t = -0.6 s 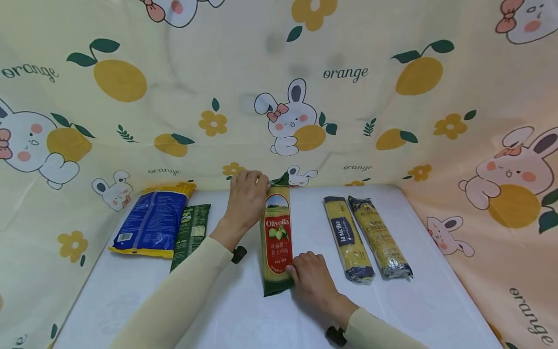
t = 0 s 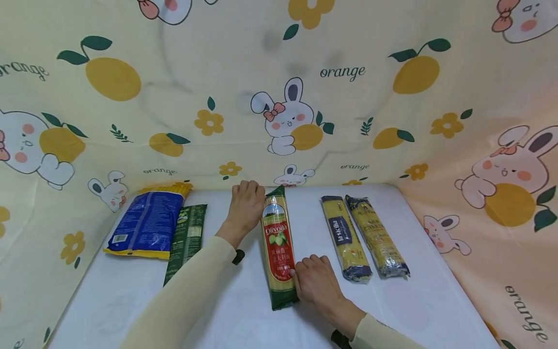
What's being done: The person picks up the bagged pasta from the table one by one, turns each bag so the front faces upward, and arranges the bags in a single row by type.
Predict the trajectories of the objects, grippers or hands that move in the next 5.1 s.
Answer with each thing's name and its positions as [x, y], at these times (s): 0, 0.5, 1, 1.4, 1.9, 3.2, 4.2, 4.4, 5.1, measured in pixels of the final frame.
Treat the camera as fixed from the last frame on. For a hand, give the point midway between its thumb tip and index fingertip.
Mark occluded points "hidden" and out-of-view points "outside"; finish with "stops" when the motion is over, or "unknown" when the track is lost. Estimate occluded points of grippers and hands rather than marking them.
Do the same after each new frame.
green Olivoilà spaghetti bag: [278, 245] [283, 249] [286, 255] [284, 255] [290, 252] [311, 241] stops
green Olivoilà spaghetti bag: [185, 247] [185, 247] [185, 247] [185, 247] [185, 247] [185, 247] [223, 249] [248, 253] [256, 257]
left hand: [265, 195] [271, 198] [275, 205] [285, 242] [290, 249] [242, 222] [234, 237] [259, 240] unknown
right hand: [301, 274] [305, 274] [309, 275] [289, 273] [295, 267] [316, 256] stops

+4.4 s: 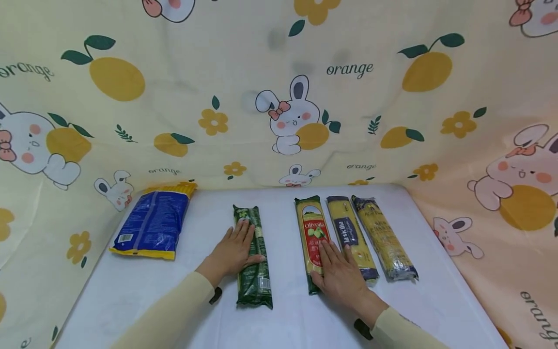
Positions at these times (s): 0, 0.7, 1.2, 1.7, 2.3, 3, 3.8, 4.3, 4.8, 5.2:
green Olivoilà spaghetti bag: [252, 254] [259, 258] [265, 261] [265, 261] [264, 261] [265, 262] [265, 255] [267, 247] [283, 230] [280, 233]
right hand: [321, 258] [321, 257] [321, 258] [305, 267] [283, 298] [285, 304] [286, 301] [285, 292] [298, 274] [293, 276]

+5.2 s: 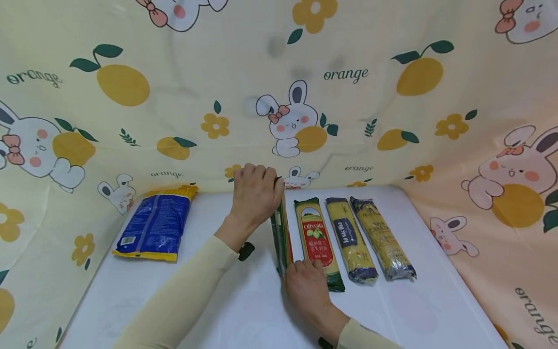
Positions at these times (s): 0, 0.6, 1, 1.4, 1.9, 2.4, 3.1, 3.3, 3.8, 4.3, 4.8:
green Olivoilà spaghetti bag: [281, 233] [269, 234] [266, 234] [262, 239] [269, 250] [273, 251] [276, 253] [276, 253] [277, 253] [279, 258] [277, 258]
left hand: [281, 180] [263, 182] [259, 186] [252, 188] [255, 196] [261, 198] [264, 198] [265, 198] [267, 198] [268, 211] [278, 261]
right hand: [294, 275] [290, 271] [284, 264] [284, 268] [289, 276] [292, 275] [295, 275] [295, 274] [297, 274] [298, 275] [287, 275]

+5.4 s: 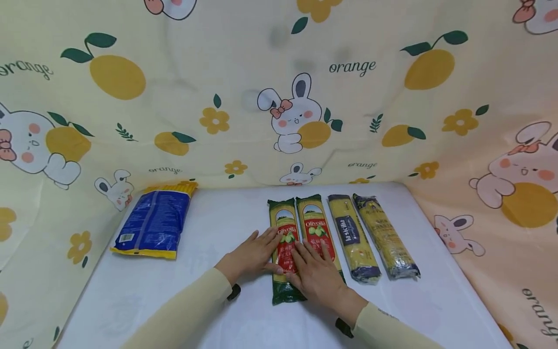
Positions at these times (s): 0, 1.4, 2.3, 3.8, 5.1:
blue and yellow orecchiette bag: [155, 222] [162, 222] [206, 245] [229, 261] [230, 261]
left hand: [287, 253] [168, 216] [217, 239] [238, 253] [255, 216]

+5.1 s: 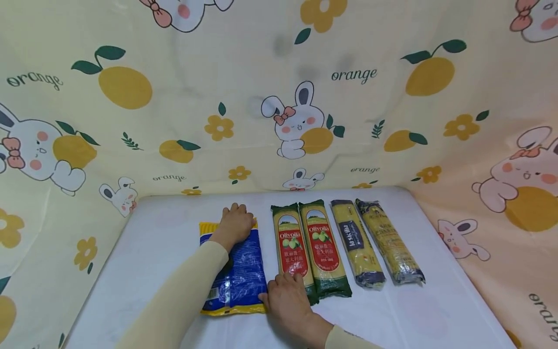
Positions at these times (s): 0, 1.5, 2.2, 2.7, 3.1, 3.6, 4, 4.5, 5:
blue and yellow orecchiette bag: [234, 267] [254, 241] [256, 243] [260, 240] [250, 244] [248, 249] [239, 257] [228, 269] [231, 264]
left hand: [258, 221] [243, 195] [250, 199] [256, 196] [240, 203] [238, 205] [227, 212] [207, 228] [214, 225]
right hand: [272, 296] [278, 274] [272, 275] [270, 277] [254, 277] [245, 284] [233, 295] [268, 287] [266, 278]

